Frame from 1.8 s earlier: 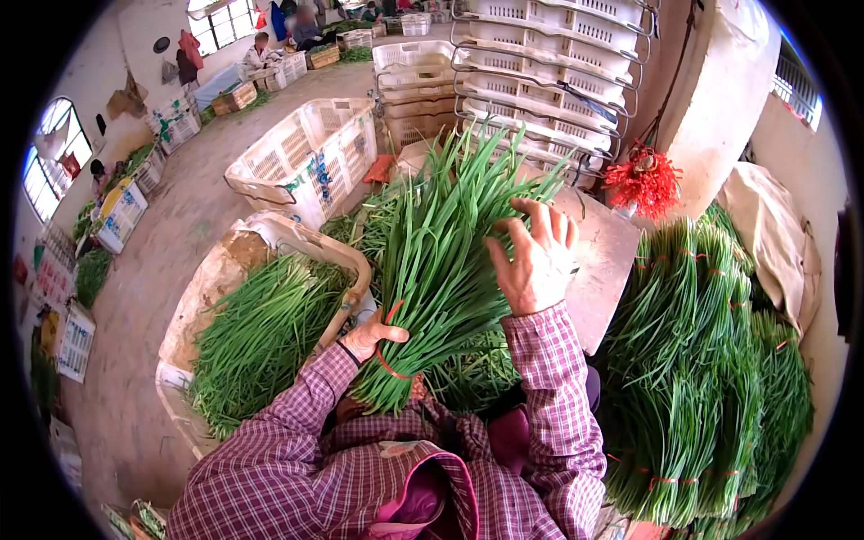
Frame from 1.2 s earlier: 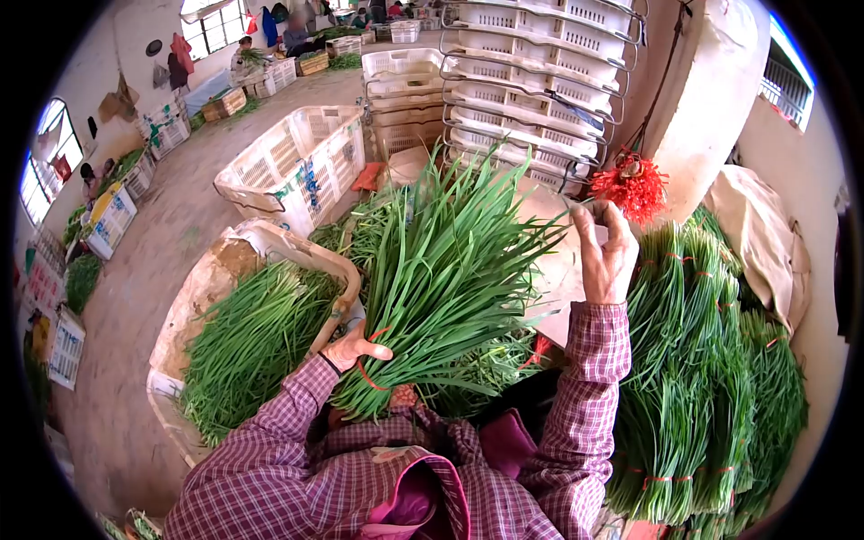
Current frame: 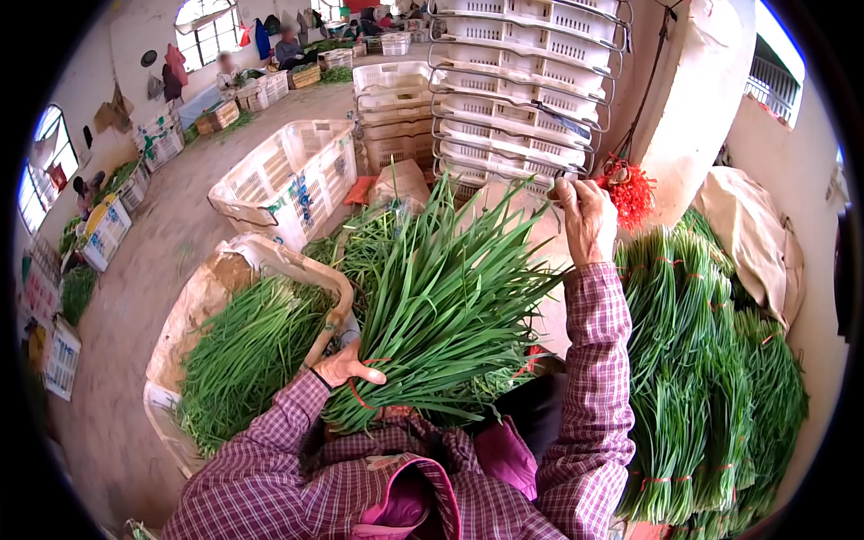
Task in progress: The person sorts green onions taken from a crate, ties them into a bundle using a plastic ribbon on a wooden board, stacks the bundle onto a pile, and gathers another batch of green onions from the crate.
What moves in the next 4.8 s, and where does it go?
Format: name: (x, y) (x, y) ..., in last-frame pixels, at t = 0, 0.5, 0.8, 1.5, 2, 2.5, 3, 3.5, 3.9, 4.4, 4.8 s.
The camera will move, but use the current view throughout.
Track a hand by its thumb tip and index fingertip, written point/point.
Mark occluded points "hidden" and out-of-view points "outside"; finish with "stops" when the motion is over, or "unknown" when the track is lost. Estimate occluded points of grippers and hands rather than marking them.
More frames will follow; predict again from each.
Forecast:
green onion bundle tied with red ribbon: (435, 308) (445, 320) (448, 325) (455, 346) (438, 314) (439, 314) (425, 310) (422, 311) (410, 276) (388, 266) (382, 264)
left hand: (382, 380)/(395, 333) (391, 387)/(404, 343) (394, 395)/(412, 353) (399, 400)/(419, 362) (377, 378)/(388, 330) (378, 376)/(391, 334) (376, 371)/(389, 330) (374, 370)/(387, 327) (370, 337)/(383, 309) (377, 283)/(390, 278) (359, 269)/(393, 263)
right hand: (554, 189)/(558, 185) (505, 222)/(505, 210) (540, 185)/(547, 190) (554, 162)/(552, 162) (591, 245)/(585, 244) (588, 217)/(581, 222) (510, 248)/(519, 241) (489, 268)/(486, 250) (550, 223)/(556, 209) (407, 338)/(430, 305) (392, 307)/(412, 275)

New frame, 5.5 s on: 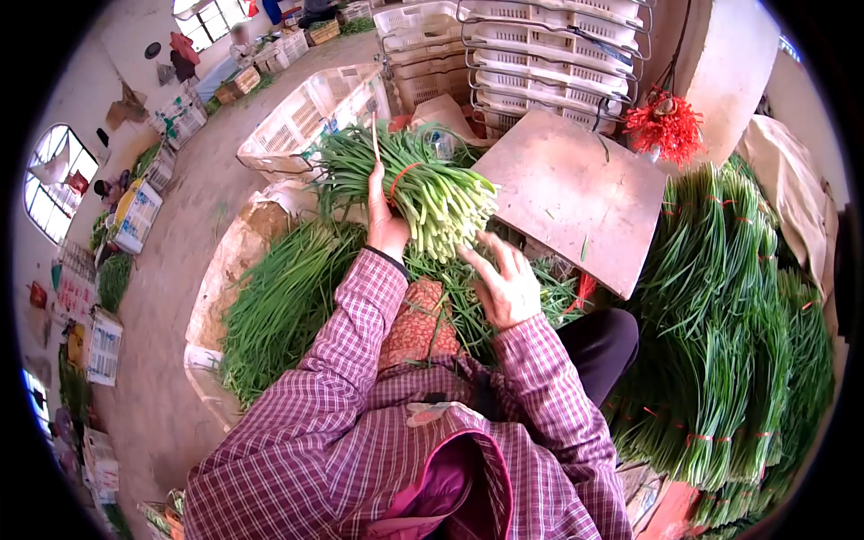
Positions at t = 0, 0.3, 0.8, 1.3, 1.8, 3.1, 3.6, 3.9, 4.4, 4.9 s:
green onion bundle tied with red ribbon: (402, 182) (386, 179) (388, 181) (386, 173) (373, 163) (373, 144) (369, 137) (370, 136) (367, 144) (344, 142)
left hand: (377, 163)/(413, 163) (377, 160)/(405, 160) (362, 165)/(396, 159) (367, 164)/(398, 156) (366, 151)/(392, 143) (407, 154)/(414, 145) (413, 148)/(401, 132) (417, 148)/(402, 131) (413, 160)/(396, 137) (376, 153)/(371, 136)
right hand: (478, 284)/(471, 249) (498, 258)/(493, 237) (490, 259)/(489, 250) (476, 234)/(477, 242) (539, 250)/(539, 255) (462, 242)/(478, 178) (491, 243)/(483, 220) (506, 237)/(490, 223) (496, 239)/(498, 226) (530, 248)/(534, 245)

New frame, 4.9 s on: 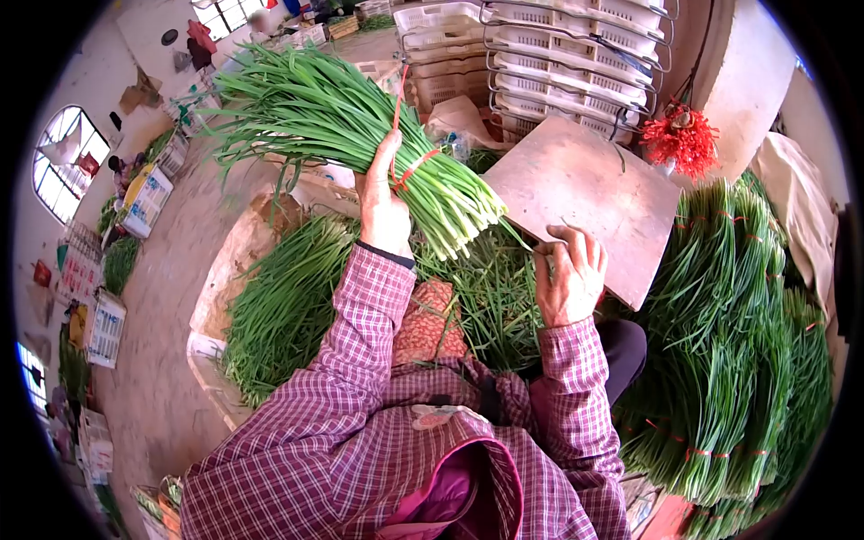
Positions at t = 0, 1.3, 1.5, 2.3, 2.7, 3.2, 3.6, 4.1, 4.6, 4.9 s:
green onion bundle tied with red ribbon: (365, 138) (386, 149) (385, 144) (318, 145) (404, 125) (737, 252) (750, 428) (742, 415) stops
left hand: (397, 151)/(393, 133) (415, 155)/(411, 142) (419, 157)/(416, 143) (323, 136)/(338, 124) (450, 188)/(463, 165) (596, 134)/(615, 125) (570, 195)/(583, 196) (460, 273)/(464, 271) (415, 297)/(416, 296) (421, 297)/(419, 295)
right hand: (547, 255)/(550, 253) (501, 227)/(496, 210) (501, 226)/(500, 214) (629, 310)/(647, 294) (465, 252)/(525, 138) (748, 372)/(804, 337) (724, 459)/(754, 446) (629, 345)/(626, 345) (598, 299)/(598, 308) (612, 299)/(610, 302)

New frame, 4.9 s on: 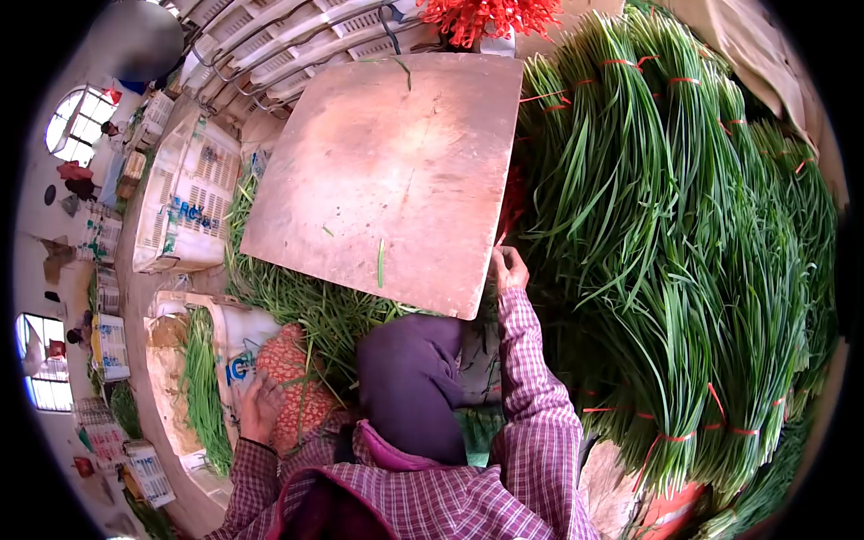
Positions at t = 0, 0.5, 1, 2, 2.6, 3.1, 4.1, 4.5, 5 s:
red plastic ribbon: (502, 240) (523, 321) (334, 202) (342, 185) stops
loose bunch of green onions: hidden hidden hidden (189, 390) (199, 371) (202, 364) (179, 382) (178, 393) (177, 410)
left hand: (257, 380)/(264, 371) (223, 401)/(227, 389) (240, 440)/(216, 430) (206, 363)/(184, 349) (207, 340)/(202, 335) (215, 343)/(206, 331) (171, 382)/(169, 371) (190, 383)/(171, 368) (200, 408)/(188, 397)
right hand: (494, 251)/(496, 252) (531, 301)/(531, 301) (317, 195)/(333, 199) (214, 396)/(214, 389) (235, 388)/(234, 381) (238, 392)/(237, 386) (178, 383)/(172, 336) (168, 394)/(160, 352) (158, 373)/(154, 350)

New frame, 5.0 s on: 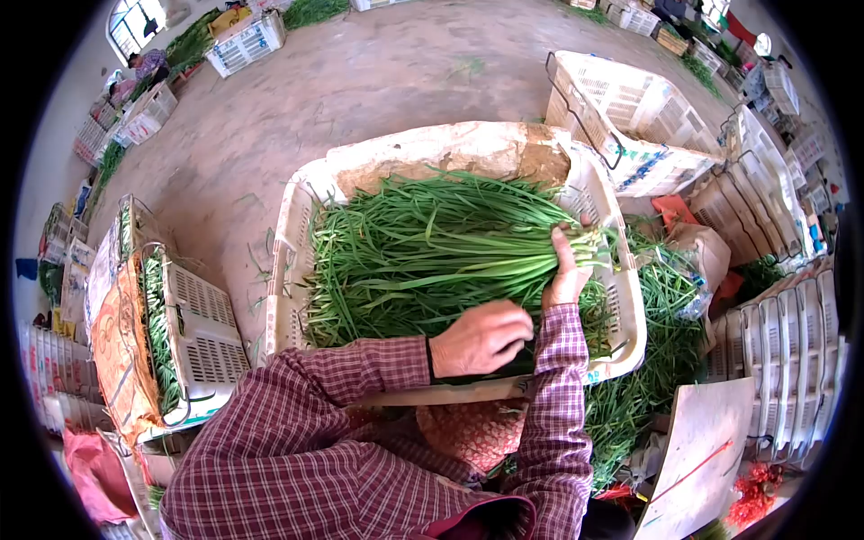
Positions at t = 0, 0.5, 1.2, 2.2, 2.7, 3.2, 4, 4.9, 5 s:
loose bunch of green onions: (479, 254) (750, 305) (584, 516) (569, 441) (568, 432) (572, 425) (544, 391) (547, 427) (549, 423)
left hand: (518, 344)/(531, 315) (487, 321)/(499, 282) (583, 478)/(586, 453) (536, 478)/(556, 436) (521, 494)/(552, 449) (503, 486)/(542, 445) (488, 434)/(509, 418) (489, 499)/(511, 480) (486, 496)/(507, 478)

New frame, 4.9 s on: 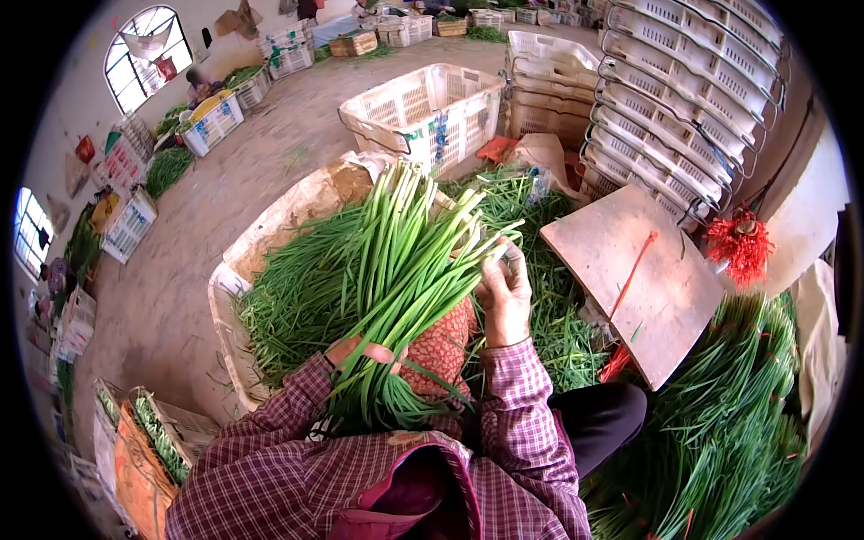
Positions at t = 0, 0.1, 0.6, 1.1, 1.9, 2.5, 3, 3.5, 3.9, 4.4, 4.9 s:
loose bunch of green onions: (398, 290) (399, 288) (386, 286) (382, 286) (366, 293) (366, 282) (384, 297) (396, 323) (404, 327) (416, 321) (416, 288)
single green onion leaf: hidden hidden hidden hidden (572, 226) (657, 304) stops
left hand: (391, 357)/(406, 343) (386, 355)/(402, 343) (360, 360)/(378, 349) (352, 329)/(370, 346) (337, 338)/(359, 348) (334, 358)/(360, 350) (346, 363)/(363, 357) (337, 378)/(362, 348) (347, 373)/(376, 334) (356, 370)/(382, 326) (378, 323)/(390, 289)
right hand: (486, 262)/(494, 244) (509, 254)/(506, 244) (575, 243)/(568, 228) (520, 285)/(515, 283) (619, 240)/(621, 238) (435, 297)/(455, 235) (467, 315)/(447, 306) (506, 294)/(512, 248) (587, 263)/(571, 271) (511, 293)/(502, 286) (564, 274)/(570, 265)

